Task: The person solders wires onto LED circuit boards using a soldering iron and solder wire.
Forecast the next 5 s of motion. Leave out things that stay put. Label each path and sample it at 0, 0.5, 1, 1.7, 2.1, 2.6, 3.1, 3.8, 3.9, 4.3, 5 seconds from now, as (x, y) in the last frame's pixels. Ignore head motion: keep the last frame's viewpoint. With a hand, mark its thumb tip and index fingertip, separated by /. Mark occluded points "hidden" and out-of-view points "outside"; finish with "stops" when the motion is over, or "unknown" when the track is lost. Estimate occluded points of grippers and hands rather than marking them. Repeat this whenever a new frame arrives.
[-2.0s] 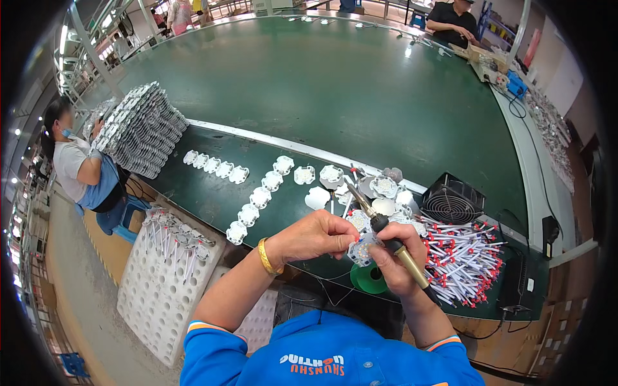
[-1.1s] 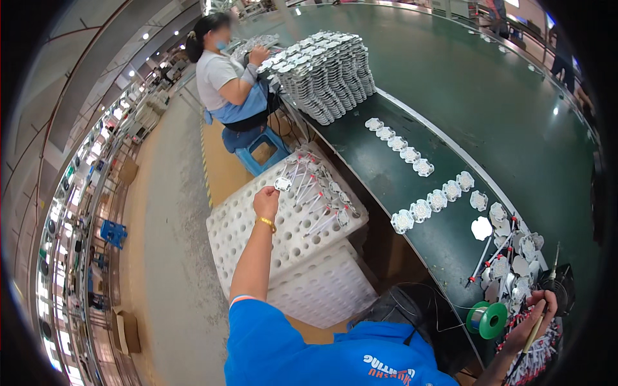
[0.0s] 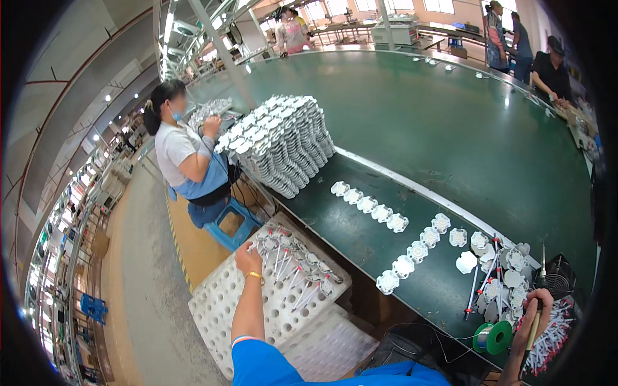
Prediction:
soldering iron: (538, 309) (539, 308) (559, 300) (556, 298) (557, 305) (557, 308) (554, 309) (556, 310) (558, 305) (563, 296) (561, 302)
left hand: (255, 249)/(251, 244) (297, 269)/(296, 270) (222, 253)/(220, 252) (99, 232)/(78, 208) (100, 222)/(80, 193) (99, 216)/(82, 188) (99, 210)/(82, 184) (91, 220)/(79, 207) (89, 221)/(77, 205) (167, 229)/(146, 194) (352, 330)/(367, 303)
right hand: (535, 301)/(536, 293) (534, 306)/(534, 301) (553, 300)/(548, 293) (555, 299)/(551, 293) (556, 304)/(552, 298) (556, 305)/(552, 298) (550, 309)/(549, 302) (553, 311)/(552, 304) (554, 310)/(552, 303) (560, 305)/(558, 296) (556, 309)/(554, 302)

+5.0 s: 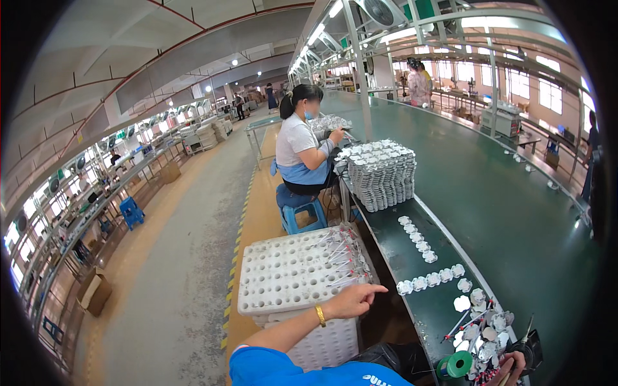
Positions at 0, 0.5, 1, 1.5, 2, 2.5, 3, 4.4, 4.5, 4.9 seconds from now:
left hand: (366, 304)/(386, 289) (398, 329)/(414, 319) (416, 333)/(431, 324) (439, 303)/(438, 294) outside outside/(439, 385) (438, 379)/(439, 379) outside (420, 376)/(429, 380) (443, 356)/(453, 353)
right hand: (512, 359)/(513, 352) (517, 355)/(516, 350) (518, 356)/(517, 350) (515, 361)/(515, 358) (512, 362)/(514, 358) (508, 356)/(511, 352) (507, 355)/(509, 352) (515, 345)/(516, 342) (515, 349)/(516, 344) (519, 353)/(520, 347)

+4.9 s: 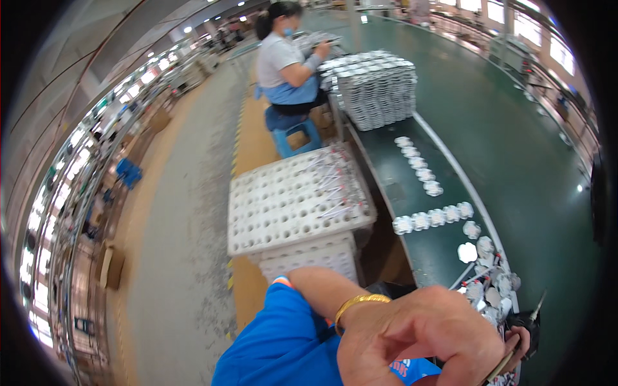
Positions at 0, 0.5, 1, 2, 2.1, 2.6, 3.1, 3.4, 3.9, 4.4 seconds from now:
soldering iron: (519, 338) (517, 327) (512, 348) (506, 350) (506, 347) (489, 347) (470, 329) (484, 337) (503, 325) (509, 328)
green solder wire spool: (456, 331) (456, 331) (456, 331) (456, 331) (456, 331) (456, 331) (454, 325) (449, 336) stops
left hand: outside outside outside (416, 288)/(428, 281) (412, 284)/(420, 278) (438, 295)/(444, 291) (431, 342)/(463, 308) (434, 348)/(466, 322) (433, 350)/(461, 328) (436, 303)/(450, 283)
right hand: (518, 334)/(520, 326) (512, 338)/(511, 321) (511, 346)/(517, 337) (494, 355)/(506, 347) (493, 353)/(505, 345) (465, 348)/(483, 342) (457, 326)/(468, 325) (466, 333)/(477, 335) (485, 324)/(497, 325) (494, 325)/(504, 324)

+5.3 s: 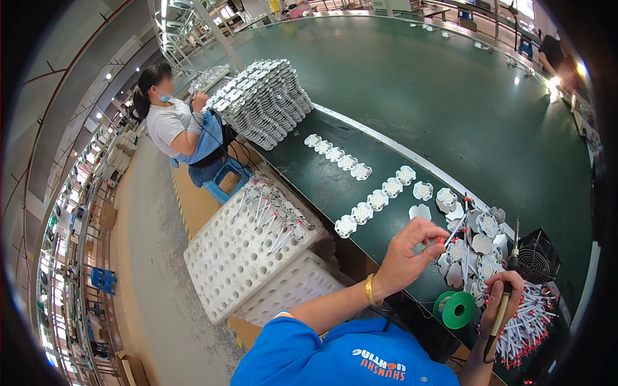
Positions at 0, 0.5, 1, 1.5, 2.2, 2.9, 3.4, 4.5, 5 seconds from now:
soldering iron: (508, 285) (495, 272) (491, 269) (489, 274) (482, 273) (508, 273) (513, 270) (495, 264) (490, 266)
white sleeved wire with red end: (433, 241) (452, 261) (451, 271) (455, 278) (454, 272) (431, 216) hidden (448, 248) (444, 259)
flower-shaped LED board: (420, 213) (420, 213) (420, 213) (420, 213) (420, 213) (427, 213) (431, 212) (478, 256) (477, 271)
left hand: (443, 245)/(444, 235) (461, 267)/(466, 257) (459, 277)/(460, 272) (456, 275)/(459, 275) (459, 273)/(463, 279) (439, 218)/(434, 213) (439, 215)/(427, 204) (459, 251)/(466, 244) (462, 265)/(466, 256)
right hand: (499, 280)/(501, 276) (477, 271)/(490, 262) (466, 275)/(483, 265) (469, 278)/(480, 273) (466, 277)/(473, 274) (495, 267)/(500, 262) (503, 264)/(506, 258) (476, 261)/(490, 249) (475, 277)/(486, 265)

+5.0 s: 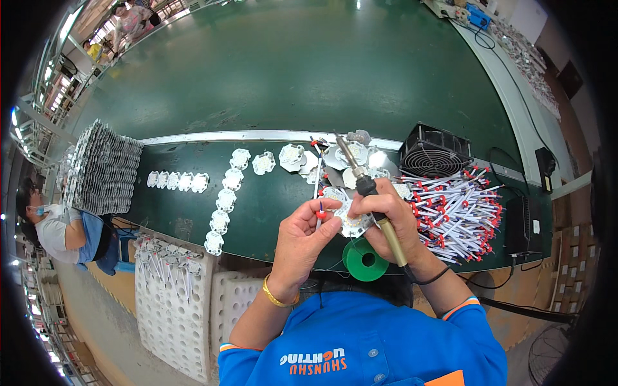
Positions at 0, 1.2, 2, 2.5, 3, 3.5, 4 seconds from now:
soldering iron: (373, 201) (373, 195) (365, 197) (362, 194) (364, 200) (369, 198) (391, 203)
white sleeved wire with red end: (319, 220) (325, 235) (321, 237) (321, 234) (322, 239) (315, 246) (308, 253)
flower-shaped LED board: (353, 220) (349, 214) (343, 218) (342, 216) (344, 221) (346, 223) (317, 209)
left hand: (339, 217)/(340, 204) (342, 229)/(343, 224) (342, 233)/(343, 232) (344, 233)/(347, 223) (345, 234)/(349, 227) (346, 237)/(350, 233) (323, 225)/(325, 215)
right hand: (365, 218)/(363, 206) (357, 215)/(361, 193) (354, 217)/(352, 197) (352, 215)/(350, 195) (354, 218)/(352, 202) (351, 223)/(356, 201) (367, 225)/(377, 208)

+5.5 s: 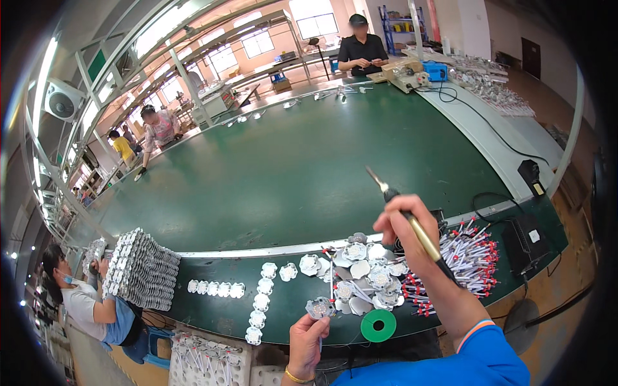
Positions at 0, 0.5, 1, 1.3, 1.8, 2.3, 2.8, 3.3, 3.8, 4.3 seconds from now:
soldering iron: (404, 212) (416, 259) (417, 290) (419, 311) (416, 313) (411, 313) (408, 311) (406, 310) (404, 309) (380, 267)
flower-shaped LED board: (320, 309) (325, 303) (327, 293) (334, 299) (337, 295) (340, 294) (342, 295) (343, 295) (336, 293) (349, 290)
left hand: (326, 317)/(327, 313) (332, 313)/(334, 310) (336, 305)/(338, 300) (342, 310)/(344, 303) (345, 310)/(347, 300) (348, 309)/(349, 297) (350, 310)/(350, 297) (349, 311)/(349, 295) (343, 308)/(346, 301) (352, 304)/(355, 304)
right hand: (393, 213)/(389, 208) (419, 283)/(411, 253) (434, 317)/(428, 287) (429, 326)/(425, 314) (424, 324)/(419, 318) (417, 322)/(410, 318) (414, 320)/(405, 316) (412, 319)/(404, 314) (411, 316)/(404, 309) (368, 285)/(366, 270)

